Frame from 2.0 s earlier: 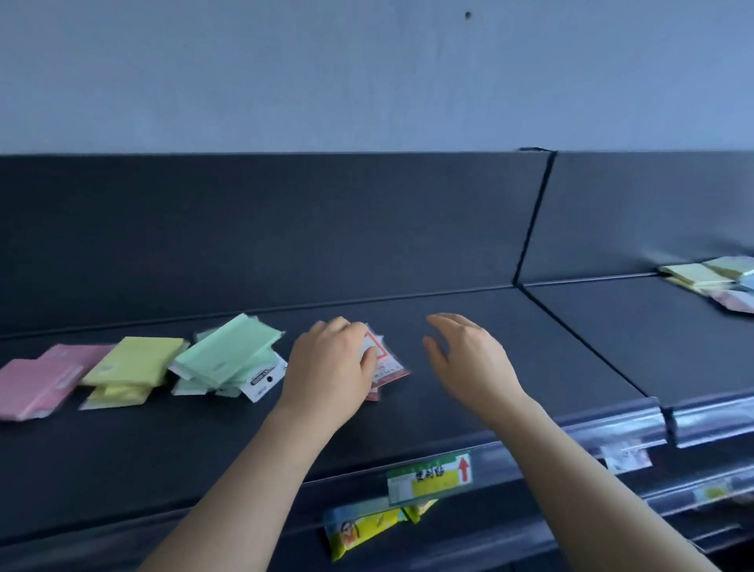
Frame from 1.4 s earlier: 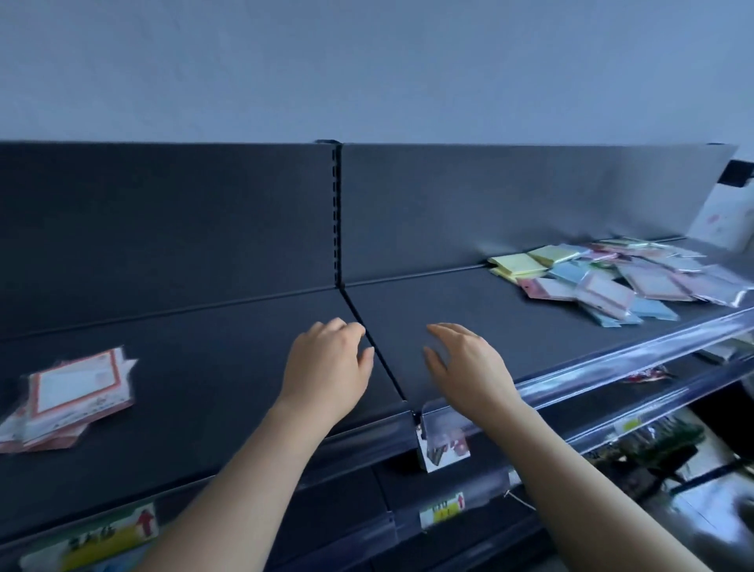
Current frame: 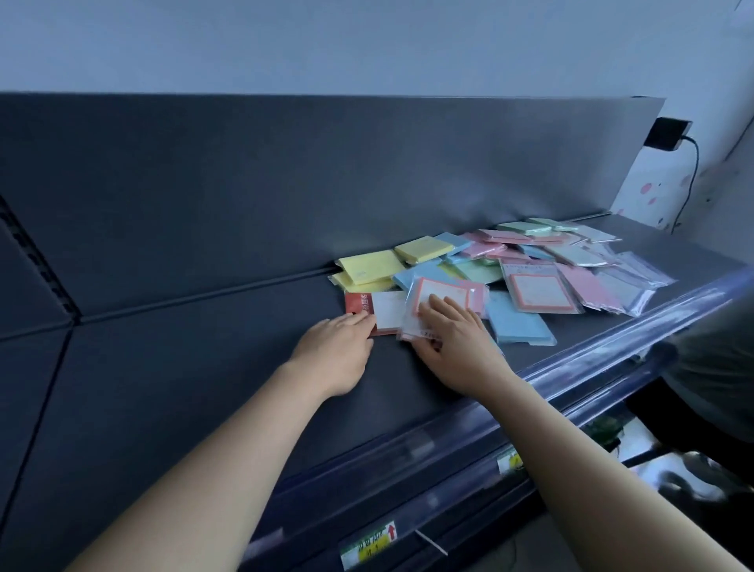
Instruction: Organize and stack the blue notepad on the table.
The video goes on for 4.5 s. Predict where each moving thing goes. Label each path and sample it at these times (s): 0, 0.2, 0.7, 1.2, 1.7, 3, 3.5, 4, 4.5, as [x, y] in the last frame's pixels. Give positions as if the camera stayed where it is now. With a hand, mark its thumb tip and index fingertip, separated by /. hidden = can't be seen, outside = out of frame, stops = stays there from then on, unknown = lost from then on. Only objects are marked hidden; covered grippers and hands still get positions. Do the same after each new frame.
white notepad on red card: [377, 311] [340, 332] [322, 343] [315, 357] [193, 362] hidden hidden hidden hidden
orange-bordered white notepad: [436, 308] [401, 327] [371, 335] [363, 332] [294, 324] outside outside outside outside
left hand: [371, 333]/[376, 307] [335, 347]/[336, 354] [328, 344]/[303, 307] [331, 362]/[289, 334] [170, 356]/[152, 343] unknown
right hand: [414, 332]/[419, 311] [399, 340]/[386, 326] [361, 352]/[382, 294] [356, 355]/[372, 279] [308, 326]/[304, 288] outside outside unknown

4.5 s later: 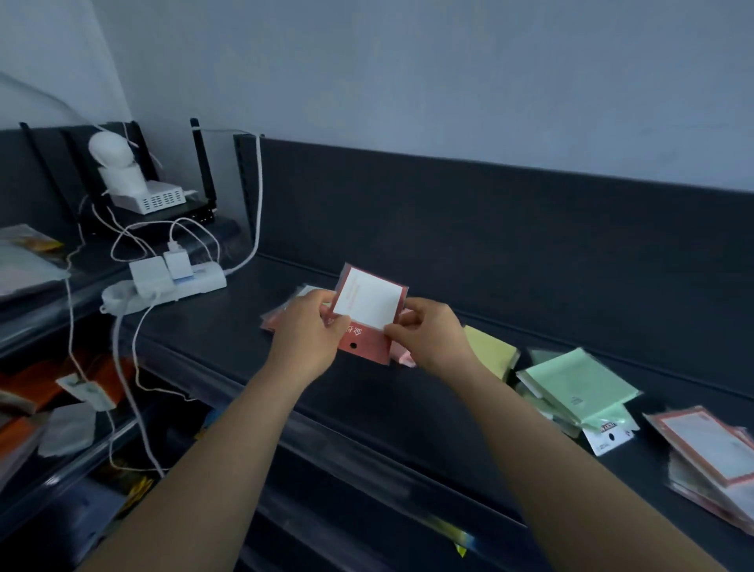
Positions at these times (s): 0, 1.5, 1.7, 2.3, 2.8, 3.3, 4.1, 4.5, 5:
white notepad on red card: [366, 311] [327, 301] stops
left hand: [346, 311]/[341, 292] [339, 281]/[338, 271] [392, 296]/[394, 280] outside outside outside outside outside outside
right hand: [388, 326]/[386, 307] [382, 288]/[392, 271] [432, 309]/[444, 290] outside outside outside outside outside outside

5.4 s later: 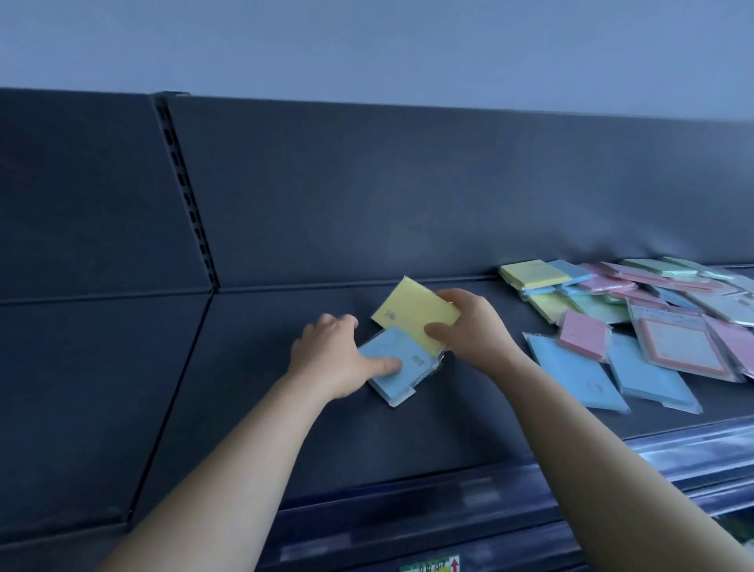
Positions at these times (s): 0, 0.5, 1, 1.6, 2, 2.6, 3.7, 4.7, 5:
square blue notepad: [398, 363] [276, 352] outside outside outside outside outside outside outside
yellow notepad: [413, 313] [349, 324] [145, 319] outside outside outside hidden outside outside
left hand: [395, 359]/[359, 325] [283, 350]/[259, 328] outside outside outside outside outside outside outside
right hand: [429, 326]/[434, 294] [359, 335]/[363, 299] [158, 332]/[153, 288] outside outside outside outside outside/[12, 346] [11, 345]/[48, 319]

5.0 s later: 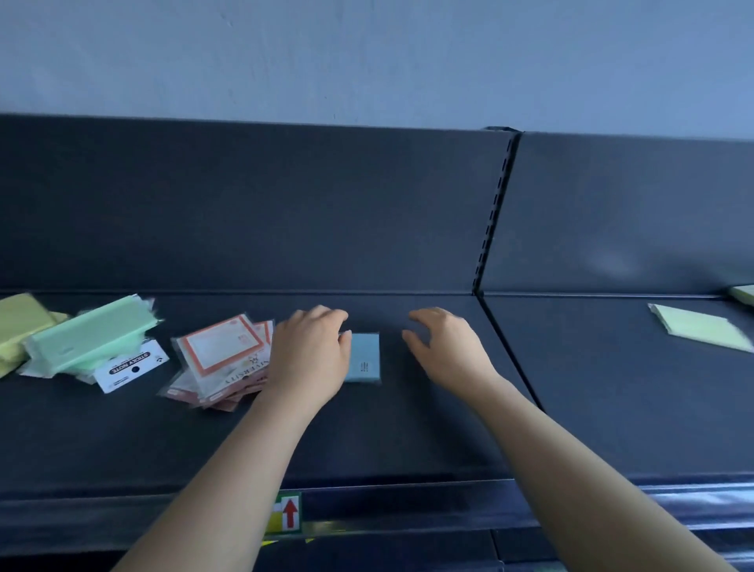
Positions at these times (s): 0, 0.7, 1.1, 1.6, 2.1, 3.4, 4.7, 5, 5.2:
rectangular yellow notepad: [701, 327] [701, 327] [701, 327] [701, 343] [675, 353] [373, 369] [137, 332] [30, 316] [7, 314]
rectangular blue notepad: outside outside outside outside outside [520, 352] [345, 345] stops
left hand: [343, 325]/[341, 317] [596, 326]/[586, 314] [738, 348]/[707, 335] [727, 349]/[713, 367] [708, 355]/[656, 334] [366, 380]/[363, 363] [88, 353]/[60, 334] outside outside
right hand: [408, 328]/[410, 309] [653, 342]/[650, 325] outside outside outside [510, 336]/[481, 317] [184, 313]/[174, 308] [73, 299]/[83, 298] [44, 299]/[48, 297]

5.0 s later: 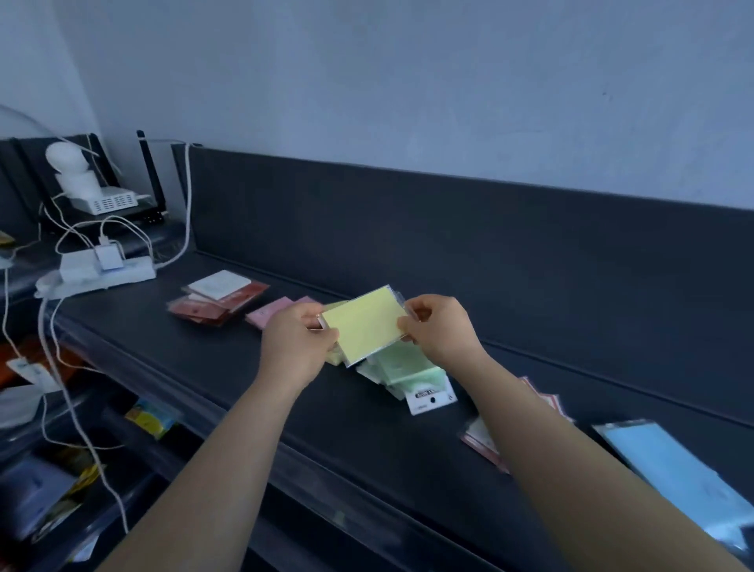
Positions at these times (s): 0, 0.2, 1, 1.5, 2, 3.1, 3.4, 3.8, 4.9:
rectangular yellow notepad: [364, 324] [340, 314] [341, 326] stops
left hand: [332, 333]/[331, 310] [307, 315]/[310, 299] [390, 321]/[385, 311] [634, 423]/[616, 402] outside outside outside outside outside
right hand: [407, 323]/[409, 323] [379, 315]/[388, 315] [441, 321]/[452, 310] [721, 451]/[722, 416] outside unknown

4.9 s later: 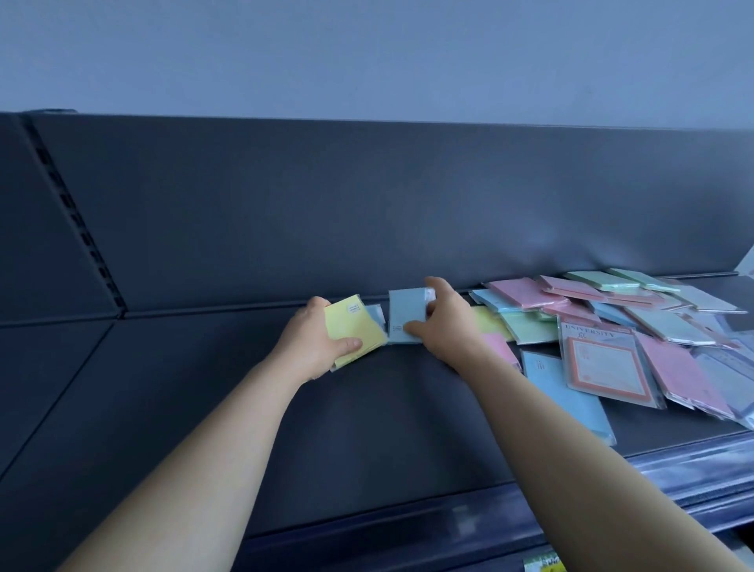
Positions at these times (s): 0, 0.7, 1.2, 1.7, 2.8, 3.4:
square yellow notepad: [353, 329] [163, 362] outside outside outside outside
small blue notepad: [410, 315] [244, 333] outside outside outside outside
left hand: [359, 337]/[333, 308] [143, 357]/[123, 340] outside outside outside outside
right hand: [409, 323]/[424, 280] [256, 343]/[257, 319] outside outside outside outside

